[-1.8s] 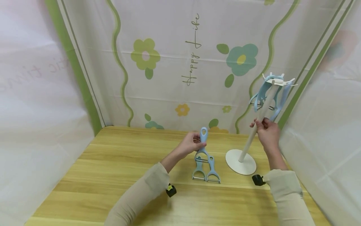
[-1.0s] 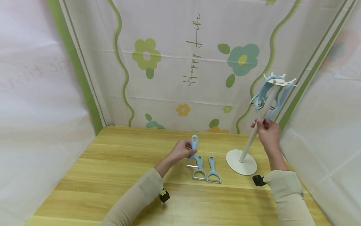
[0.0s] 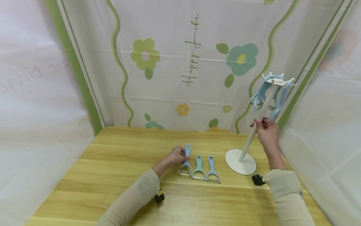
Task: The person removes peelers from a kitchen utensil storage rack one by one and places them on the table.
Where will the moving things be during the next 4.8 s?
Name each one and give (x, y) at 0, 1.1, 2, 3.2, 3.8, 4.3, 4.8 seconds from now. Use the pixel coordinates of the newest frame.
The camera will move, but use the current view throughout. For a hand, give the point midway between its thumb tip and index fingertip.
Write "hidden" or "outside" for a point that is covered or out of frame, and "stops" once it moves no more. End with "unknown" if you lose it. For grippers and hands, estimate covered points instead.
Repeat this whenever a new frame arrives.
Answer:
periwinkle blue peeler: (186, 161) (187, 164) (189, 168) stops
left hand: (189, 159) (187, 166) (187, 165) (190, 155) (194, 154) (198, 152) (208, 148)

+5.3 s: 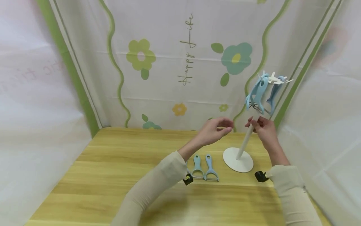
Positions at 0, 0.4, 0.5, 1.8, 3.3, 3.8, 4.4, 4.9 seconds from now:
light blue peeler: (250, 97) (250, 97) (256, 90) (259, 90) (223, 112) (213, 121) (199, 131) (192, 139)
left hand: (234, 127) (255, 100) (257, 97) (261, 92) (226, 114) (215, 123) (202, 133) (195, 141)

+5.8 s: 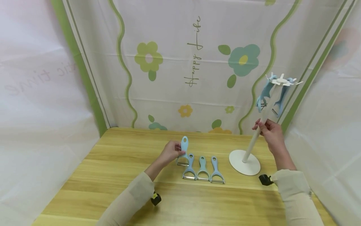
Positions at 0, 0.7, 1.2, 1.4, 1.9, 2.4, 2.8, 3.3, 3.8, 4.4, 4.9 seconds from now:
light blue peeler: (184, 151) (178, 160) (177, 162) (177, 163) stops
left hand: (185, 153) (178, 160) (177, 162) (176, 164) (175, 165) (175, 165) (173, 160) (173, 150) (178, 148) (202, 141) (256, 111)

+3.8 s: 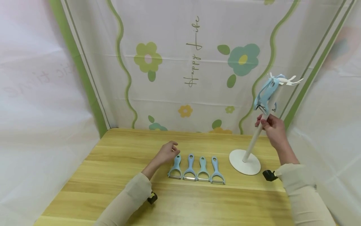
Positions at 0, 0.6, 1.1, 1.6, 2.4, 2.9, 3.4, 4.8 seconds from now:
light blue peeler: (267, 94) (270, 97) (270, 97) (273, 97) (269, 93) (242, 104) (217, 114) (184, 139)
left hand: (178, 149) (201, 141) (255, 111) (272, 95) (272, 95) (244, 106) (220, 115) (186, 141)

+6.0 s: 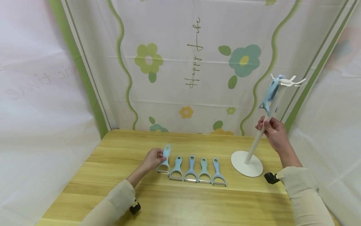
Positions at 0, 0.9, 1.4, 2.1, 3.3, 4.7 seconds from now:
light blue peeler: (165, 160) (164, 164) (164, 166) (162, 168) (162, 164) (162, 164)
left hand: (165, 158) (162, 165) (162, 165) (161, 166) (165, 153) (215, 137)

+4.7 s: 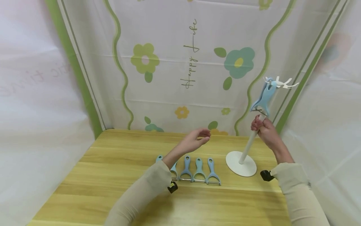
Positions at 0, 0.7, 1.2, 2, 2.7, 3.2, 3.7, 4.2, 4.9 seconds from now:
light blue peeler: (264, 99) (264, 99) (264, 99) (264, 99) (261, 93) (236, 103) (204, 116) (189, 128) (167, 139)
left hand: (211, 136) (240, 120) (261, 100) (269, 97) (265, 93) (239, 104) (207, 117) (191, 129) (168, 139)

